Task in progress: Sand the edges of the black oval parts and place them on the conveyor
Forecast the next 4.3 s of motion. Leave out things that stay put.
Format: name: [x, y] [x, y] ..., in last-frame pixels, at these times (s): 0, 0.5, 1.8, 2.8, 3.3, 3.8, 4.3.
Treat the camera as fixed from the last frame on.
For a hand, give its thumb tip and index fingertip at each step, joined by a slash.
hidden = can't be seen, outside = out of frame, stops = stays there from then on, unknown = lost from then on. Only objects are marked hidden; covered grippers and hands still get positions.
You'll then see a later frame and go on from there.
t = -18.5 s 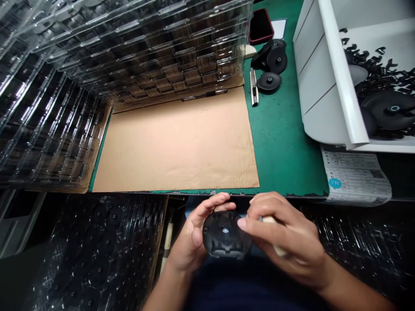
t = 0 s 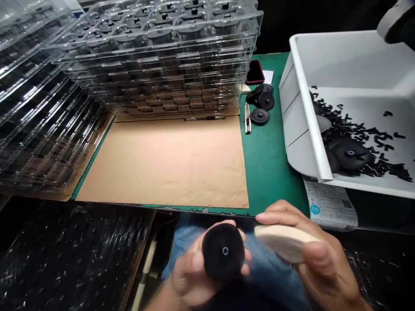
black oval plastic part: [224, 251] [229, 258] [225, 242] [220, 230] [216, 232] [219, 240] [220, 242]
cream sanding pad: [289, 242] [258, 247] [259, 233] [236, 250] [242, 263] [271, 237] [249, 240]
left hand: [203, 256]/[233, 223] [215, 273]/[240, 230] [215, 263]/[224, 214] [219, 257]/[214, 209] [214, 253]/[212, 210] [203, 239]/[228, 219] [189, 227]/[224, 220]
right hand: [301, 240]/[259, 221] [247, 242]/[237, 235] [247, 241]/[247, 226] [225, 253]/[219, 237] [234, 265]/[223, 254] [258, 241]/[251, 225] [243, 249]/[231, 239]

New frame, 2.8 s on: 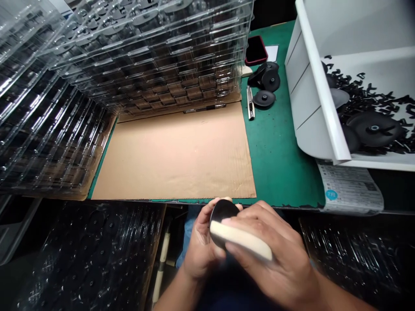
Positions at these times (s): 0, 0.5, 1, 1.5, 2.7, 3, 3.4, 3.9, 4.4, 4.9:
black oval plastic part: [224, 221] [221, 223] [225, 230] [225, 233] [218, 229] [222, 237] [227, 242] [226, 238] [221, 227] [217, 221]
cream sanding pad: [241, 240] [249, 253] [279, 227] [255, 230] [243, 260] [269, 235] [237, 246] [243, 238] [273, 233] [239, 270]
left hand: [224, 247]/[218, 200] [219, 244]/[216, 201] [208, 230]/[233, 210] [193, 219]/[230, 211] [209, 250]/[211, 204] [205, 242]/[225, 211] [209, 248]/[227, 215] [210, 242]/[228, 212] [209, 239]/[218, 204] [207, 236]/[213, 203]
right hand: [230, 244]/[223, 228] [241, 255]/[229, 244] [266, 231]/[257, 215] [249, 239]/[236, 229] [237, 256]/[226, 244] [263, 229]/[252, 214] [250, 233]/[225, 225] [245, 232]/[227, 223] [251, 228]/[239, 209] [229, 270]/[206, 227]

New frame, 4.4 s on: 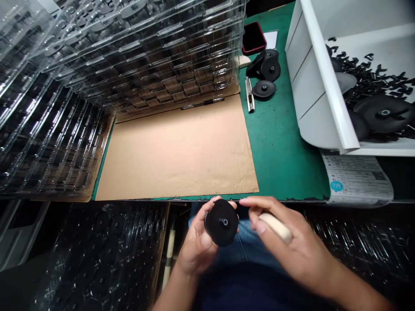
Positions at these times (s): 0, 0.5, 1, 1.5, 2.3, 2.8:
black oval plastic part: [222, 223] [218, 217] [221, 244] [231, 248] [233, 251] [238, 248]
cream sanding pad: [276, 227] [243, 266] [264, 231] [256, 224] [279, 242] [276, 243]
left hand: [210, 237]/[218, 201] [208, 233]/[213, 199] [199, 236]/[227, 219] [210, 244]/[235, 221] [207, 251]/[225, 213] [218, 228]/[237, 219]
right hand: [253, 223]/[240, 205] [232, 266]/[207, 224] [258, 233]/[225, 227] [231, 228]/[243, 227] [252, 235]/[245, 241] [254, 246]/[247, 252]

